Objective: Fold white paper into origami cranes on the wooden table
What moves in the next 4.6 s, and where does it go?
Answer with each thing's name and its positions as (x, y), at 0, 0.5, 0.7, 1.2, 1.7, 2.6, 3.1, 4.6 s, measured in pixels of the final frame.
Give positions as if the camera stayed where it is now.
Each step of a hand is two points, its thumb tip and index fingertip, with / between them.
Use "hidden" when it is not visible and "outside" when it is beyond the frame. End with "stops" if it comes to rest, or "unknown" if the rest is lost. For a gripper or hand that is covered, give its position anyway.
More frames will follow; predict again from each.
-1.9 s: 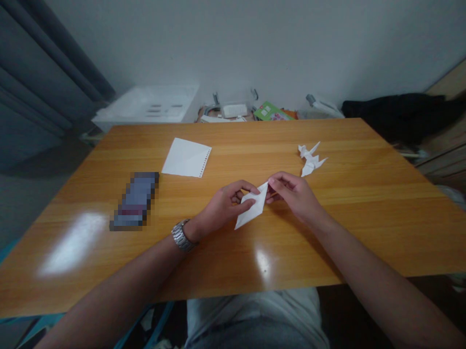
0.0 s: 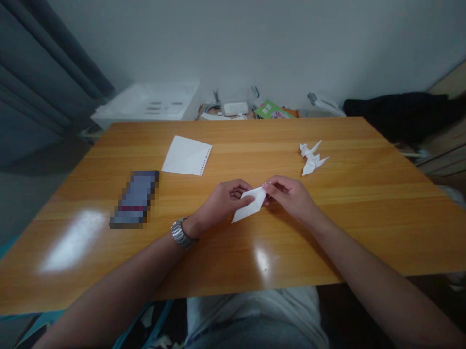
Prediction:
partly folded white origami paper: (250, 204) (248, 200) (248, 202) (250, 195) (251, 198) (249, 204) (247, 203) (258, 195)
left hand: (257, 200)/(252, 195) (255, 196)/(249, 190) (256, 198)/(251, 192) (254, 191)/(248, 194) (255, 193)/(249, 196) (254, 196)/(251, 197) (254, 196)/(250, 197) (246, 182)/(247, 186)
right hand: (263, 188)/(264, 194) (263, 184)/(263, 192) (261, 188)/(261, 196) (264, 183)/(263, 193) (261, 187)/(260, 194) (255, 194)/(256, 200) (259, 193)/(259, 201) (258, 192)/(261, 198)

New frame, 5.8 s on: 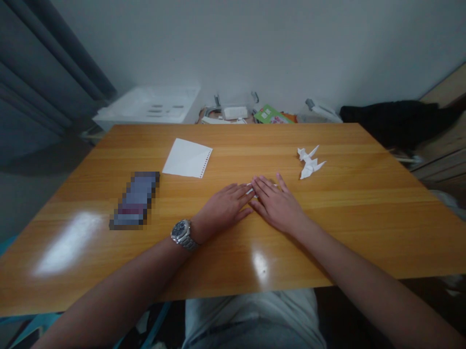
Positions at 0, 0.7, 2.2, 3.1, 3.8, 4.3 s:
right hand: (251, 201)/(249, 183) (252, 204)/(252, 183) (258, 198)/(257, 175) (255, 202)/(253, 181) stops

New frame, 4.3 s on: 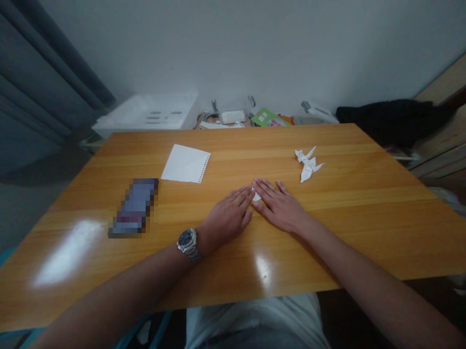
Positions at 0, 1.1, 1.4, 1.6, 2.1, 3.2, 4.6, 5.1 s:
left hand: (253, 212)/(256, 193) (250, 201)/(252, 196) (252, 207)/(253, 193) (247, 199)/(250, 190) (247, 200)/(250, 197) (248, 200)/(248, 197) (251, 209)/(252, 194) (249, 200)/(244, 200)
right hand: (255, 205)/(252, 183) (263, 203)/(255, 197) (263, 200)/(257, 196) (264, 196)/(259, 198) (265, 195)/(260, 194) (260, 200)/(256, 196) (262, 207)/(260, 206) (264, 206)/(260, 205)

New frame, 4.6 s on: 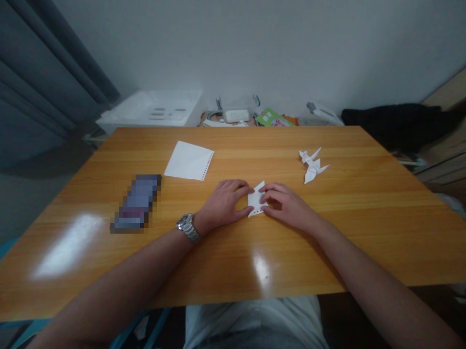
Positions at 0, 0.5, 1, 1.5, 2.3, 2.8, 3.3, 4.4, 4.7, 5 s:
left hand: (253, 208)/(254, 193) (251, 199)/(245, 200) (249, 204)/(255, 195) (249, 204)/(254, 195) (256, 212)/(257, 204) (255, 210)/(254, 204) (252, 207)/(250, 199) (250, 198)/(245, 201) (247, 194)/(244, 198) (246, 194)/(244, 197)
right hand: (264, 207)/(262, 205) (265, 206)/(262, 205) (265, 208)/(259, 210) (264, 211)/(258, 215) (264, 208)/(260, 212) (260, 211)/(254, 204) (261, 205)/(255, 204) (260, 199)/(260, 201) (260, 196)/(260, 198) (259, 194)/(262, 195)

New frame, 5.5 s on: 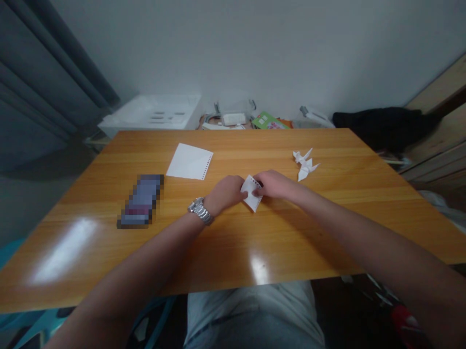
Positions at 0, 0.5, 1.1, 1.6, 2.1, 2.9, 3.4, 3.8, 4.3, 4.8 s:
left hand: (244, 192)/(243, 193) (248, 192)/(243, 185) (248, 187)/(252, 180) (246, 189)/(244, 184) (245, 193)/(239, 189) (249, 186)/(246, 186) (246, 187)/(248, 188) (249, 191)/(250, 185) (251, 190)/(251, 189) (251, 189)/(248, 189)

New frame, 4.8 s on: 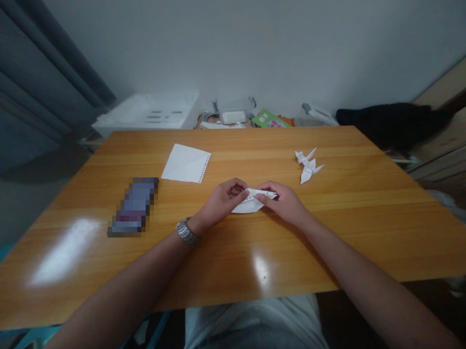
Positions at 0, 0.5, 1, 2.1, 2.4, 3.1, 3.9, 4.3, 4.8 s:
partly folded white origami paper: (252, 201) (252, 204) (251, 202) (250, 207) (249, 209) (246, 213) (246, 216) stops
left hand: (250, 192)/(248, 192) (251, 193)/(247, 195) (250, 192)/(246, 195) (252, 195)/(251, 196) (253, 196)/(252, 198) stops

